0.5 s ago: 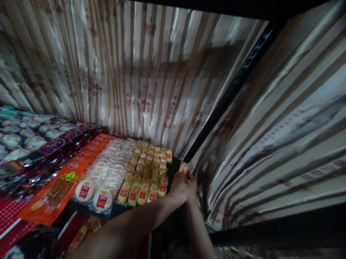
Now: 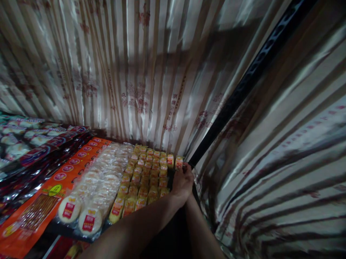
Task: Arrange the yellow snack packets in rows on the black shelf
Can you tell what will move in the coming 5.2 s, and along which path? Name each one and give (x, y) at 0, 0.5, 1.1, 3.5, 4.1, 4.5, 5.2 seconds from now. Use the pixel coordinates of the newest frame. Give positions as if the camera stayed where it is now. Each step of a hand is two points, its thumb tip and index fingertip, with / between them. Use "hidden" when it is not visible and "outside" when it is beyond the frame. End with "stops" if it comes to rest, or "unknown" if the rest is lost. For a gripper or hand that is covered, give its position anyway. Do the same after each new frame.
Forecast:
yellow snack packet: (153, 199) (153, 199) (153, 199) hidden (170, 166) stops

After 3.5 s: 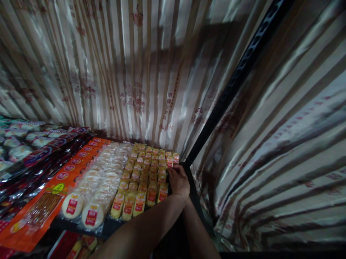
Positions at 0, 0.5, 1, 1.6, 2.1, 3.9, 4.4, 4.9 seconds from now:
yellow snack packet: (140, 204) (140, 204) (140, 204) (140, 204) (139, 203) hidden (168, 170) (168, 170)

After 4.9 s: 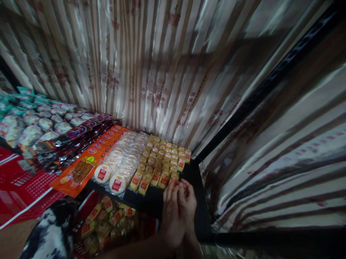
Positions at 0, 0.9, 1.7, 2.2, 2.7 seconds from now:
yellow snack packet: (145, 184) (156, 184) (187, 172) (182, 169) (182, 166)
left hand: (181, 201)/(181, 187) (152, 204)/(153, 191) unknown

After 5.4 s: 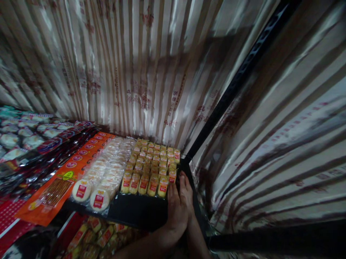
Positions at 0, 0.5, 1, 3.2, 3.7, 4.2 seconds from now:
yellow snack packet: (163, 187) (163, 187) (163, 187) hidden hidden (176, 160)
right hand: (181, 181)/(180, 174) (176, 175)/(175, 166) (186, 176)/(183, 170) unknown

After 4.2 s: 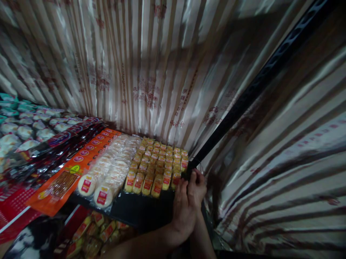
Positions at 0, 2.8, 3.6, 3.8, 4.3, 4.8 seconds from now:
yellow snack packet: (157, 187) (185, 172) (185, 168) stops
yellow snack packet: (148, 185) (148, 185) (147, 183) (146, 184) (182, 188) (187, 177)
left hand: (185, 194)/(184, 183) (189, 202)/(187, 188) (144, 203)/(146, 192) (144, 205)/(146, 193) (180, 215)/(181, 200) (192, 200)/(187, 187)
right hand: (195, 174)/(194, 172) (187, 187)/(185, 180) (147, 189)/(148, 187) (146, 190)/(148, 188) (182, 197)/(185, 193) (189, 182)/(189, 180)

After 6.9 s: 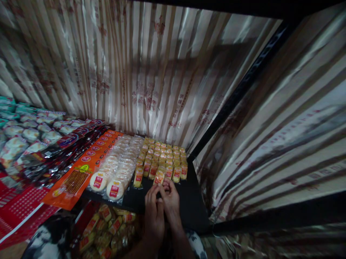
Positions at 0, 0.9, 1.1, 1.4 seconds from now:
yellow snack packet: (159, 178) (184, 176) stops
left hand: (158, 199)/(159, 189) (188, 188)/(186, 181) stops
right hand: (160, 184)/(162, 180) (186, 182)/(187, 178) (187, 184)/(187, 178) (186, 185)/(186, 178)

